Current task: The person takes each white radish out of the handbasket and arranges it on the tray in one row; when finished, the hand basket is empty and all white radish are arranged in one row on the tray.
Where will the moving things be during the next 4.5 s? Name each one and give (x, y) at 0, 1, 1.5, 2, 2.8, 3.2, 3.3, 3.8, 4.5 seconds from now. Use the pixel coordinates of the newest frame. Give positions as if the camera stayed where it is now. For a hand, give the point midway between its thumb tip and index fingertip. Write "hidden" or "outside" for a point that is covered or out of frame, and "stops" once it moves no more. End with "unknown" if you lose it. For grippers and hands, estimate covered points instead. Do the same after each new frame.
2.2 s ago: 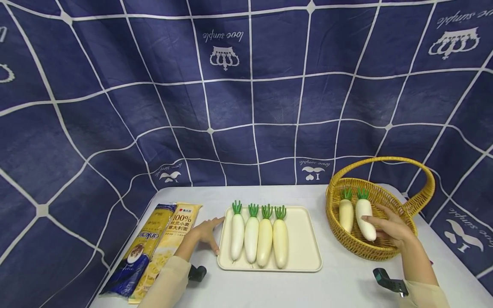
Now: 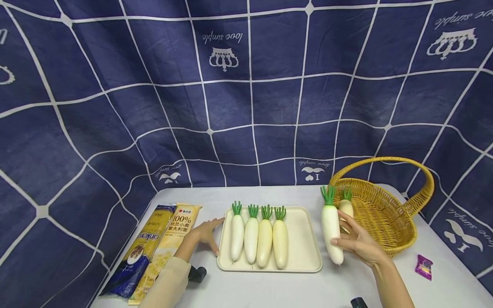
white radish with green top: (332, 231) (309, 233) (301, 237) (296, 238) (296, 238) stops
right hand: (334, 227) (309, 230) (300, 233) (297, 235) stops

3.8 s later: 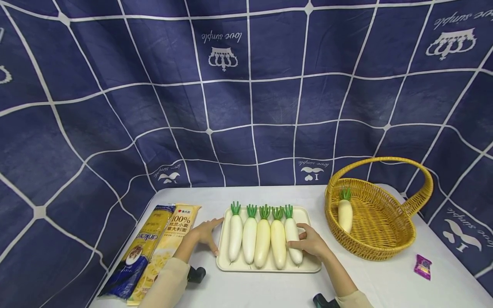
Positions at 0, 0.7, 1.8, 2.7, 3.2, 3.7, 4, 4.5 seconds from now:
right hand: (291, 239) (293, 236) (348, 203) (346, 200) (344, 206) (341, 209) stops

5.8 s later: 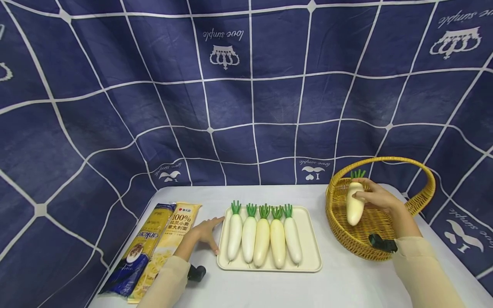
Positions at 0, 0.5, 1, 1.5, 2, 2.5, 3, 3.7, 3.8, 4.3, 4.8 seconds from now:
cream radish with green top: (355, 202) (356, 206) (357, 217) (352, 230) (335, 242) (319, 237) (311, 236) (307, 239) (307, 239) (306, 242) hidden
right hand: (354, 190) (355, 193) (358, 203) (351, 217) (330, 228) (314, 223) (306, 222) (299, 226) (300, 227) (303, 232) unknown

